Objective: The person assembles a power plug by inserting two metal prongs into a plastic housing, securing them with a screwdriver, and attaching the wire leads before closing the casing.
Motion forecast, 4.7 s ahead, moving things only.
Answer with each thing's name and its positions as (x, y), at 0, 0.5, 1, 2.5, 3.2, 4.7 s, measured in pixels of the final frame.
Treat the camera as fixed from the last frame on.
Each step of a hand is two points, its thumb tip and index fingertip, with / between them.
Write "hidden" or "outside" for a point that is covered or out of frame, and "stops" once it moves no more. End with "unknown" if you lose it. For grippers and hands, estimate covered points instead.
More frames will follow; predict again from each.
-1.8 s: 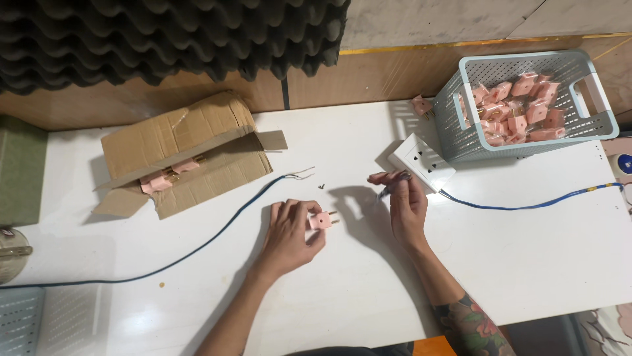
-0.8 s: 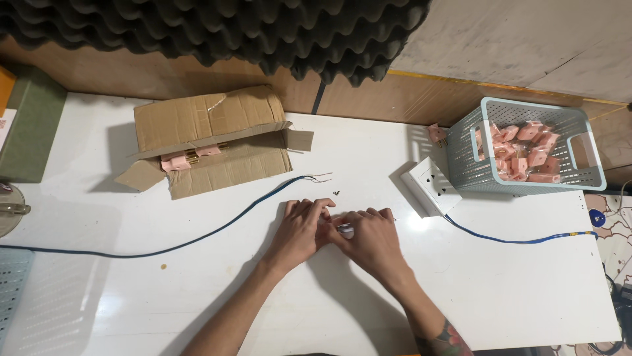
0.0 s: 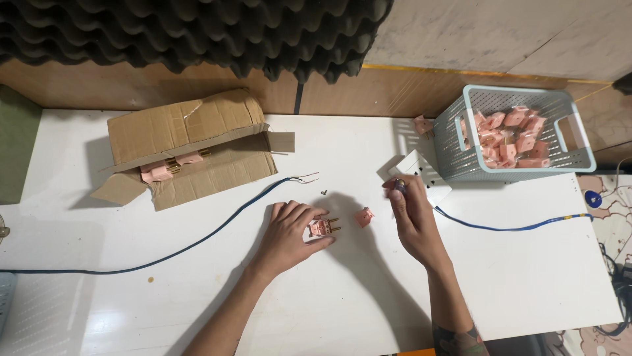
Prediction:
clear-handled screwdriver: (399, 186) (358, 207) (345, 217) (343, 222) (342, 226) (420, 188)
left hand: (334, 242)/(326, 214) (327, 236)/(318, 222) (329, 234)/(319, 224) (334, 236)/(325, 228) (332, 236)/(325, 224) (348, 207)/(346, 193)
right hand: (393, 190)/(385, 186) (359, 209)/(362, 193) (347, 222)/(355, 206) (350, 224)/(345, 210) (347, 227)/(342, 212) (423, 188)/(435, 174)

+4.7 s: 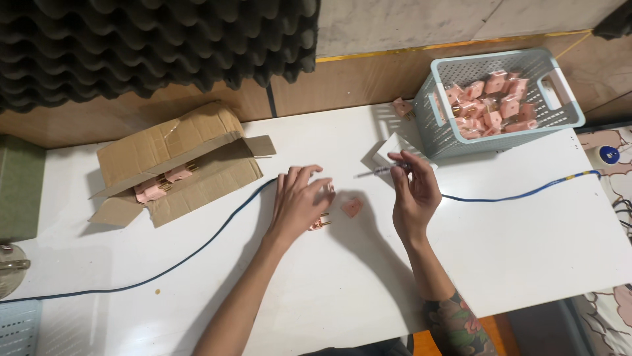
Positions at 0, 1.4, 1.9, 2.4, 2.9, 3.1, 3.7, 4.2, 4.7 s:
clear-handled screwdriver: (385, 169) (362, 187) stops
blue cable with stripped ends: (174, 267) (158, 286) (159, 288) (156, 288) (156, 293) stops
left hand: (332, 199)/(329, 186) (297, 237)/(296, 242) (297, 243)/(296, 251) (295, 242)/(293, 251) (291, 245)/(291, 255) (289, 244)/(289, 257) (290, 245)/(290, 258) (287, 243)/(286, 256) (287, 236)/(285, 246)
right hand: (394, 168)/(403, 153) (308, 239)/(300, 230) (318, 242)/(325, 243) (322, 240)/(326, 252) (333, 238)/(335, 243) (328, 243)/(323, 232) (317, 244)/(319, 239) (322, 240)/(332, 242) (296, 244)/(305, 237)

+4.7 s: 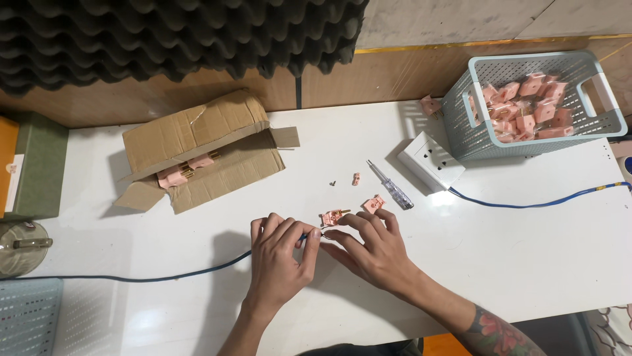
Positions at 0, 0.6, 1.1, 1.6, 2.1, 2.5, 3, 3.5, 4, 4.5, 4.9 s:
blue cable with stripped ends: (174, 277) (173, 277) (173, 277) (174, 274) (175, 275) (178, 269) (186, 267) stops
left hand: (316, 229)/(312, 240) (313, 228)/(314, 238) (307, 225)/(308, 236) (306, 225)/(309, 234) (302, 227)/(310, 233) (328, 246)/(313, 229) (332, 225)/(323, 223) (327, 219)/(319, 226) stops
right hand: (323, 238)/(333, 231) (334, 231)/(341, 232) (345, 234)/(349, 238) (333, 235)/(330, 230) (346, 230)/(348, 230) (350, 210)/(350, 204) (346, 213)/(345, 209) (345, 218)/(338, 213) (346, 218)/(337, 212) (341, 219)/(336, 210) (354, 212)/(351, 207)

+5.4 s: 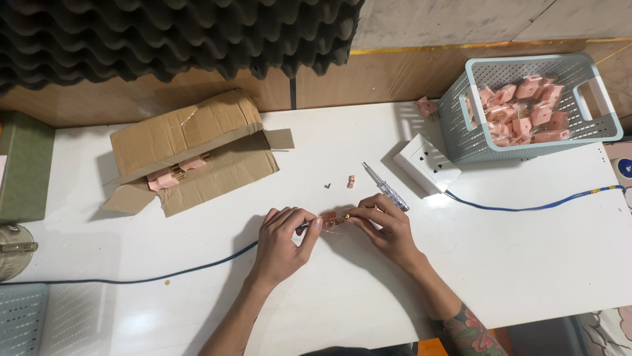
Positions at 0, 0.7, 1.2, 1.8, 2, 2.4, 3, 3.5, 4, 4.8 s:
left hand: (320, 220)/(316, 229) (322, 221)/(318, 226) (325, 222)/(321, 228) (321, 227)/(324, 203) (313, 222)/(323, 202) (318, 223)/(325, 210) (325, 230)/(326, 207) (328, 229)/(329, 209) (330, 218)/(327, 216) (331, 235)/(324, 210)
right hand: (350, 216)/(348, 212) (346, 218)/(342, 212) (341, 222)/(337, 215) (341, 218)/(338, 212) (339, 216)/(336, 210) (344, 216)/(338, 212) (337, 213)/(337, 211) stops

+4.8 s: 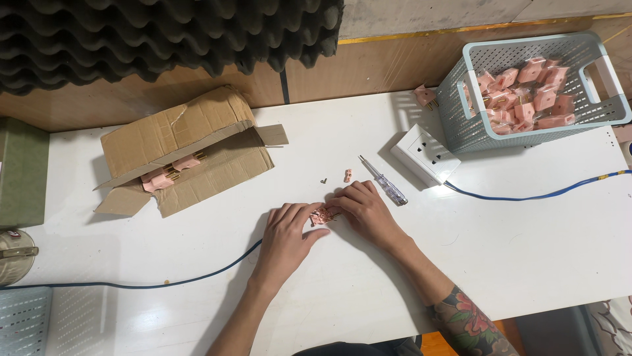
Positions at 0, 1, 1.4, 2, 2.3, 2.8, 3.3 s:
clear-handled screwdriver: (383, 181) (383, 181) (383, 181) (383, 181) (383, 181) (390, 179) (347, 200)
left hand: (327, 230)/(320, 206) (322, 224)/(324, 213) (322, 223)/(326, 213) (322, 225)/(324, 218) (322, 225)/(325, 218) (320, 224)/(322, 219) (318, 225)/(321, 221)
right hand: (329, 209)/(330, 206) (336, 210)/(336, 210) (339, 210)/(338, 210) (338, 208)/(336, 208) (358, 194)/(354, 189) (400, 190)/(408, 181) (356, 201)/(359, 188)

